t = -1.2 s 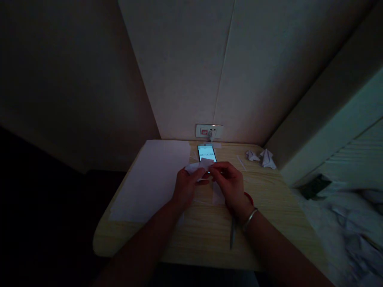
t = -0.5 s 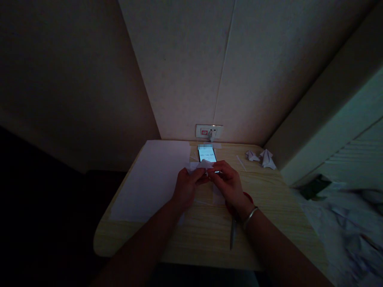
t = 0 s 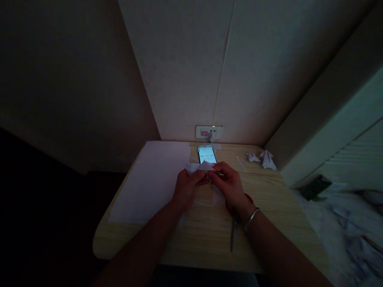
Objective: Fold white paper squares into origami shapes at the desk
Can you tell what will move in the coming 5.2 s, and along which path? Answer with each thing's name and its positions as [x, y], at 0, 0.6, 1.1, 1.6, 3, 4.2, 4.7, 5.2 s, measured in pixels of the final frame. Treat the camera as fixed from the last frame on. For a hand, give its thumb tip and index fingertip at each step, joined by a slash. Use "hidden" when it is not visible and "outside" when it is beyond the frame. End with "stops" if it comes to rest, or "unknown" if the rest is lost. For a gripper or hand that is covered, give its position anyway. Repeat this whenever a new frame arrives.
white folded origami figure: [202, 167] [202, 169] [202, 169] [202, 169] [201, 173] [205, 176] [205, 176] [204, 171]
left hand: [206, 171]/[205, 170] [206, 171]/[205, 172] [206, 171]/[205, 171] [207, 172]/[206, 172] [204, 171]/[202, 173] [209, 178]/[206, 179] [209, 177]/[206, 180] [208, 173]/[207, 169]

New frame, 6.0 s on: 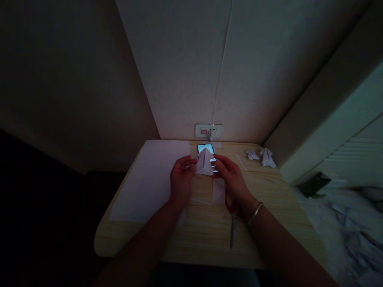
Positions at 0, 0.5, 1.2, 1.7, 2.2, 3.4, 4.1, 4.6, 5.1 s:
left hand: [197, 165]/[190, 158] [194, 161]/[199, 159] [205, 169]/[202, 162] [199, 164]/[204, 158] [194, 162]/[198, 158] [205, 171]/[201, 163] [204, 171]/[203, 167] [204, 172]/[201, 173] [205, 171]/[196, 169]
right hand: [216, 162]/[212, 157] [212, 167]/[213, 161] [209, 168]/[210, 165] [210, 168]/[210, 159] [213, 168]/[210, 162] [208, 173]/[205, 171] [210, 171]/[208, 166] [208, 173]/[210, 172] [208, 173]/[212, 168]

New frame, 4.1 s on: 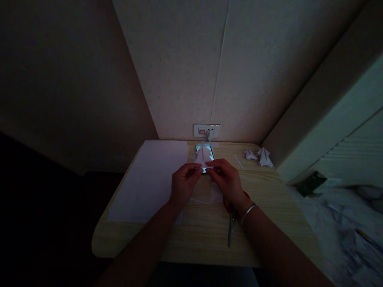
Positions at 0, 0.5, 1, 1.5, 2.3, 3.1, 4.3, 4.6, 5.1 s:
white folded origami figure: [203, 158] [202, 160] [202, 161] [205, 161] [207, 157] [204, 163] [207, 166] [206, 170] [206, 165]
left hand: [202, 171]/[201, 166] [202, 172]/[199, 173] [203, 171]/[194, 168] [204, 171]/[195, 162] [203, 168]/[196, 162] [197, 168]/[190, 166] [205, 171]/[200, 167] [201, 171]/[196, 162] [201, 171]/[191, 165]
right hand: [208, 170]/[206, 166] [206, 173]/[207, 172] [206, 172]/[210, 168] [208, 171]/[214, 160] [210, 167]/[215, 157] [203, 172]/[210, 164] [207, 170]/[212, 158] [210, 170]/[210, 164] [209, 170]/[212, 168]

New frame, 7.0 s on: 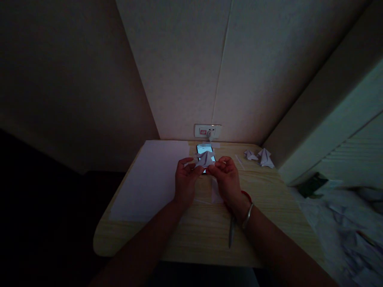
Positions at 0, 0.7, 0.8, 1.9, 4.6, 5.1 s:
white folded origami figure: [205, 160] [205, 161] [204, 161] [202, 159] [263, 169] [266, 173]
right hand: [210, 167]/[220, 162] [209, 166]/[214, 162] [209, 167]/[214, 163] [208, 167]/[215, 162] [270, 171]/[266, 174] [285, 171]/[280, 171]

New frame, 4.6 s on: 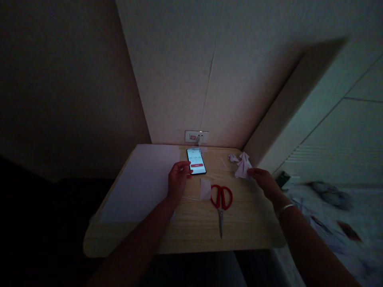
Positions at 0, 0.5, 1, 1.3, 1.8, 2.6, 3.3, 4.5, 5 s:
large white paper sheet: [145, 181] [145, 181] [145, 181] [145, 181] [145, 181] [149, 180] [148, 181] [142, 175] [155, 237]
left hand: [189, 166]/[188, 164] [190, 167]/[189, 164] [190, 166]/[189, 165] [191, 168]/[191, 166] [154, 157]/[154, 154] [123, 184]/[116, 180] [121, 185]/[118, 178] [104, 189]/[106, 190] [107, 265]/[109, 257]
right hand: [248, 171]/[246, 173] [260, 171]/[256, 171] [257, 185]/[251, 183] [257, 185]/[250, 185] [254, 193]/[247, 191] [234, 215]/[227, 212] [231, 226]/[222, 223] [224, 235]/[217, 232] [196, 213]/[185, 209]

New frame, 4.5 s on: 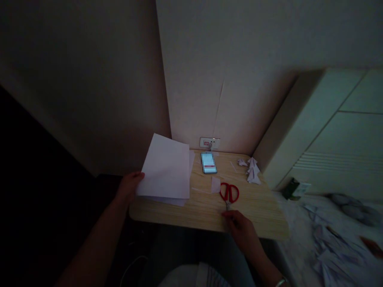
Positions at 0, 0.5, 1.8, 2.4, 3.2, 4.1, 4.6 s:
large white paper sheet: [167, 168] [177, 210] [197, 219] [212, 224] [209, 228] [183, 213] [192, 203]
left hand: [144, 174]/[144, 175] [148, 219]/[147, 217] [168, 196]/[179, 187] [156, 183]/[168, 180] [188, 196]/[191, 192] [183, 188]/[186, 182] [185, 187]/[189, 178]
right hand: [228, 217]/[223, 216] [207, 192]/[199, 192] [227, 234]/[222, 217] [236, 224]/[230, 219] [238, 201]/[234, 196] [215, 196]/[212, 188] [210, 196]/[200, 187]

